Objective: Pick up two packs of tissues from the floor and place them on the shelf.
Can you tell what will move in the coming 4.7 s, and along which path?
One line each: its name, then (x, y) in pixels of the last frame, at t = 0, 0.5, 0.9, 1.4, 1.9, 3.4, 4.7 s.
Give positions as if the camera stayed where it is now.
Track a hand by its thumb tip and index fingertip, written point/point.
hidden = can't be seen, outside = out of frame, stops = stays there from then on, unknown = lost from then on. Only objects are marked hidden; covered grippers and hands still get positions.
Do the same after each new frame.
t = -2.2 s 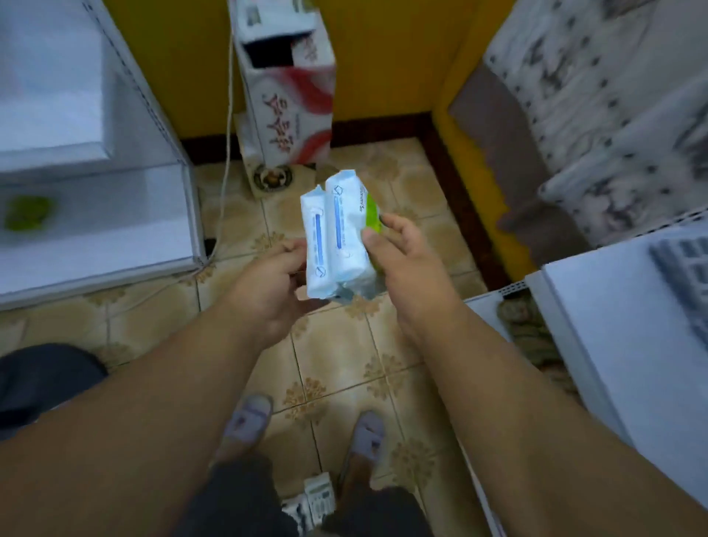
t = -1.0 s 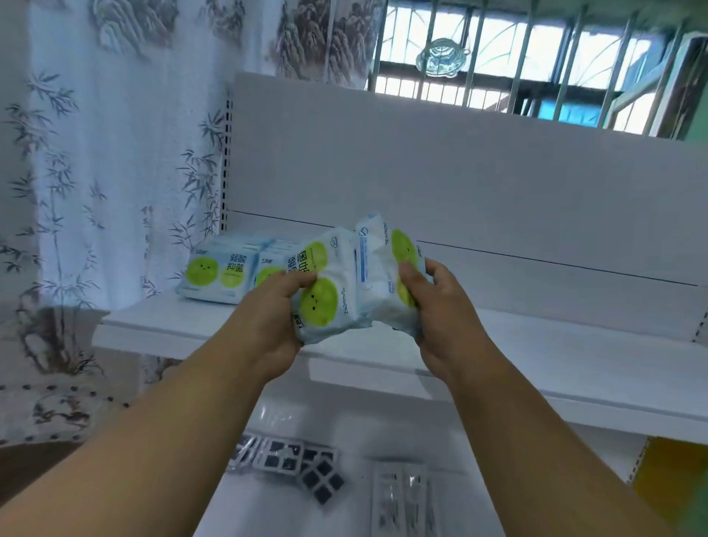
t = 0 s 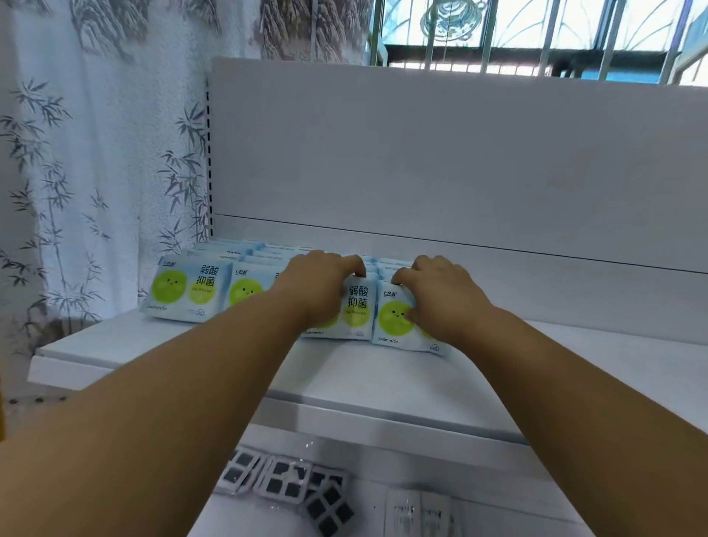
left hand: (342, 284)/(363, 270) (336, 304)/(354, 269) (294, 375)/(321, 334) outside unknown
right hand: (405, 301)/(391, 274) (384, 310)/(384, 274) (348, 376)/(368, 325) unknown

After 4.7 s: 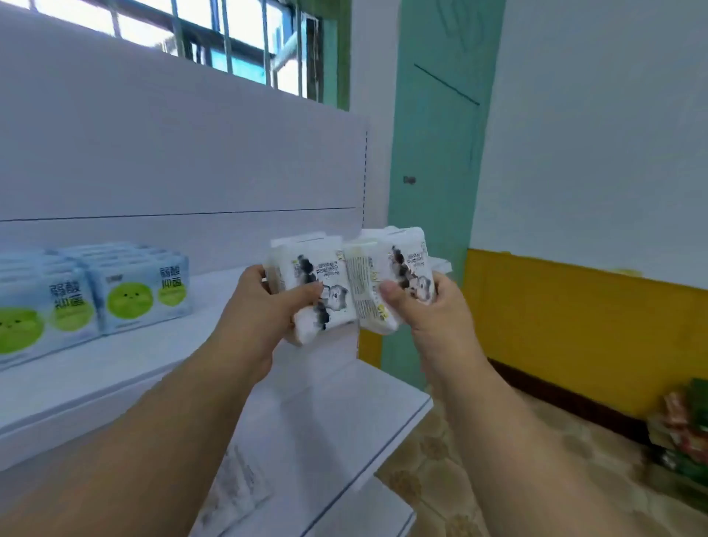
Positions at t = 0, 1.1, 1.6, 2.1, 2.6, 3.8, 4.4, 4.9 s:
white tissue pack with cat print: (317, 288) (252, 266) (225, 263) (215, 262) (206, 253) stops
white tissue pack with cat print: (393, 277) (304, 260) (269, 253) (257, 252) (261, 248) stops
left hand: (319, 285)/(289, 271) (259, 265)/(227, 268) (238, 266)/(196, 255) (229, 265)/(186, 254) (267, 260)/(253, 238) outside outside outside
right hand: (378, 285)/(399, 274) (308, 279)/(304, 244) (274, 260)/(270, 239) (262, 257)/(254, 234) (275, 250)/(278, 224) outside outside outside

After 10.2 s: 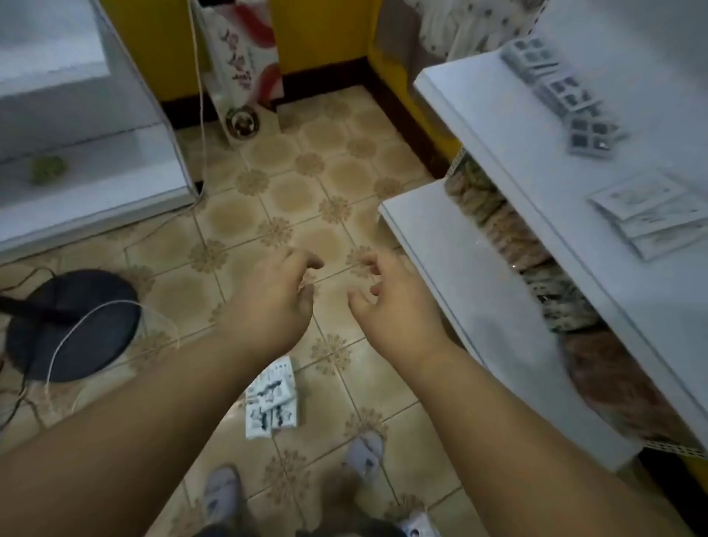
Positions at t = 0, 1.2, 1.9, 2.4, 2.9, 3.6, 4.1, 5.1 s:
white tissue pack with cat print: (271, 382) (248, 388) (228, 384) (199, 359) (182, 223) outside outside outside
white tissue pack with cat print: hidden (270, 369) (281, 367) (257, 349) (293, 222) outside hidden hidden
left hand: (311, 283)/(321, 262) (249, 386)/(242, 385) (228, 391)/(231, 388) (195, 368)/(199, 362) (182, 233)/(182, 225) outside unknown
right hand: (350, 287)/(359, 254) (272, 377)/(270, 374) (251, 374)/(256, 377) (269, 349)/(274, 354) (300, 213)/(309, 205) outside unknown

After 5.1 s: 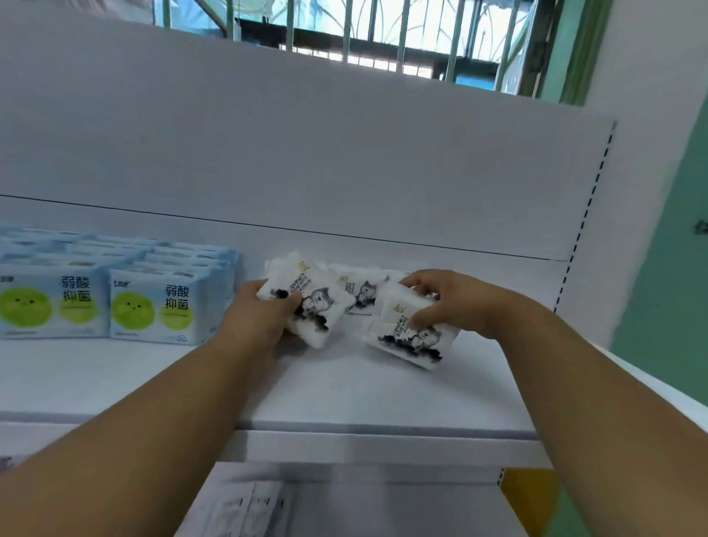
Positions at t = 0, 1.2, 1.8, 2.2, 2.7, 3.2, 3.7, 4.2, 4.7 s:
white tissue pack with cat print: (306, 299) (343, 316) (359, 304) (358, 295) stops
white tissue pack with cat print: (412, 324) (402, 299) (425, 309) stops
left hand: (302, 296)/(285, 285) (361, 326)/(321, 303) (381, 308)/(373, 289) (395, 324)/(391, 286) (314, 443)/(323, 370) unknown
right hand: (409, 330)/(397, 293) (385, 270)/(383, 279) (436, 310)/(441, 284) (429, 315)/(450, 276) (351, 425)/(378, 357) unknown

